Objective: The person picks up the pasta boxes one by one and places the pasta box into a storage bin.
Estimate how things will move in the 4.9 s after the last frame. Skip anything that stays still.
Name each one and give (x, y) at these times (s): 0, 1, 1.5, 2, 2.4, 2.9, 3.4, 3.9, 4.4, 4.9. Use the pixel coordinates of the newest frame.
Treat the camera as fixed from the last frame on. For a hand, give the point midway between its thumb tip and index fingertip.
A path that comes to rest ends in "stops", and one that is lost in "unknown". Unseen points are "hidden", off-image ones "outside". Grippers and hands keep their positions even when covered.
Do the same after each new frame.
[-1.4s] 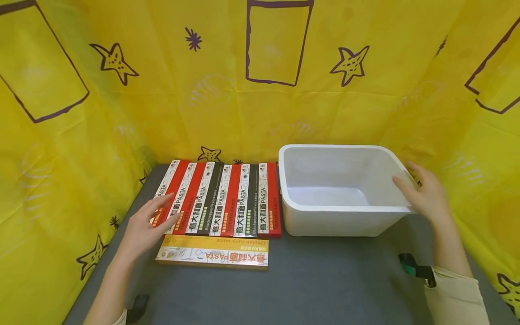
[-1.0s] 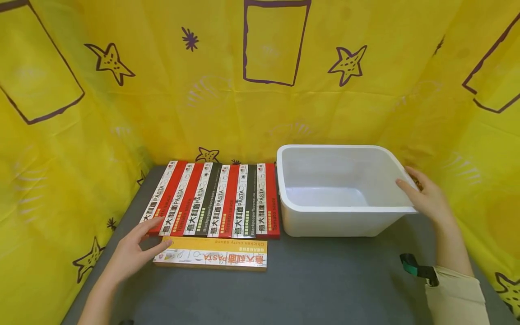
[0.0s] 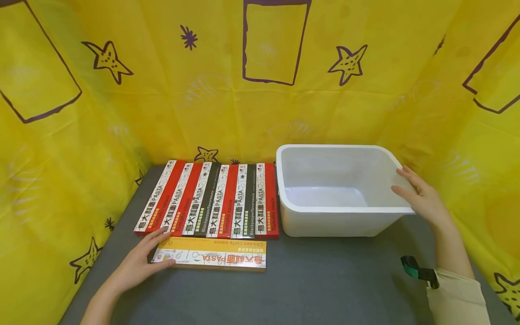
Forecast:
yellow and white pasta box: (210, 254) (209, 255) (209, 257) (209, 259) (209, 255) (206, 250) (198, 231) (202, 204) (229, 173) (275, 162)
left hand: (168, 249) (169, 259) (170, 260) (167, 264) (164, 254) (158, 253) (141, 240) (138, 208) (170, 174) (226, 152)

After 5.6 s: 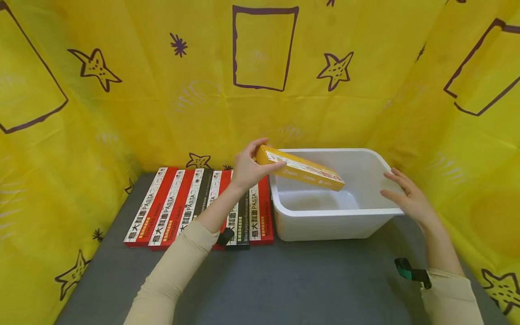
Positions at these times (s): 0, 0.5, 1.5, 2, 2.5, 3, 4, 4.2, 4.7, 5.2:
yellow and white pasta box: (303, 169) (312, 177) (319, 199) stops
left hand: (274, 151) (295, 158) (301, 161) (277, 151) (242, 162) (202, 178) (130, 217) (127, 225) (131, 233) (133, 233)

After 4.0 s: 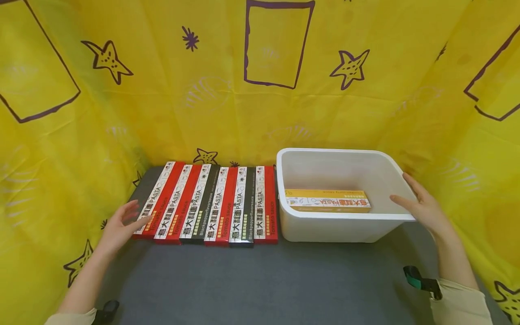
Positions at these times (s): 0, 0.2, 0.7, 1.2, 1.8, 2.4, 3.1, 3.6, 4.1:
red and white pasta box: (160, 198) (160, 198) (160, 198) (160, 198) (155, 198) (156, 198) (153, 197) (149, 195) (144, 193)
left hand: (137, 210) (134, 218) (137, 226) (140, 227) (130, 228) (136, 227) (128, 224) (119, 216) (110, 207)

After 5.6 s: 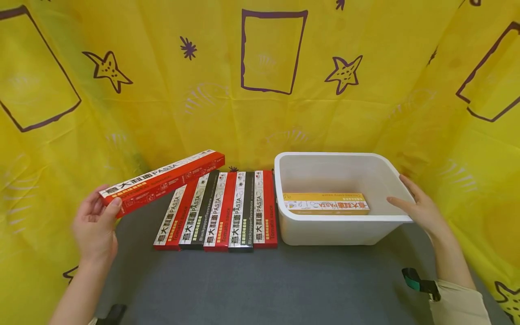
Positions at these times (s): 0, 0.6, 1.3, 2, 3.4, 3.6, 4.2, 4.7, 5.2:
red and white pasta box: (167, 180) (209, 176) (255, 185) (288, 194) (301, 197) (302, 198) (315, 204) (329, 213) (329, 213)
left hand: (106, 192) (144, 179) (195, 174) (245, 175) (275, 179) (282, 181) (291, 187) (283, 186) (257, 182)

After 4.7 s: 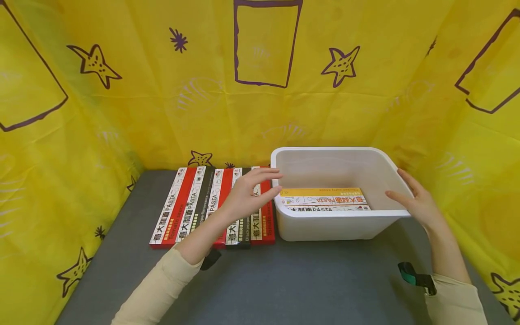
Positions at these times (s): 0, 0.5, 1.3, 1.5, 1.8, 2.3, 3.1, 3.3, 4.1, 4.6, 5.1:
left hand: (279, 183) (252, 179) (195, 189) (180, 192) (159, 201) (152, 217) (160, 233) (163, 233) (165, 234) (161, 238) (161, 237)

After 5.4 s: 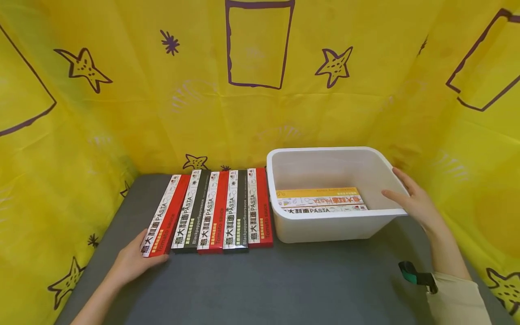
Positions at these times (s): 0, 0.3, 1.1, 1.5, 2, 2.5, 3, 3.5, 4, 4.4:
red and white pasta box: (167, 214) (164, 214) (158, 213) (153, 214) (154, 200) hidden (253, 190) (285, 194) (293, 195) (298, 197)
left hand: (154, 244) (146, 243) (133, 231) (124, 231) (116, 222) (143, 206) (198, 191) (241, 184) (266, 180) (275, 181)

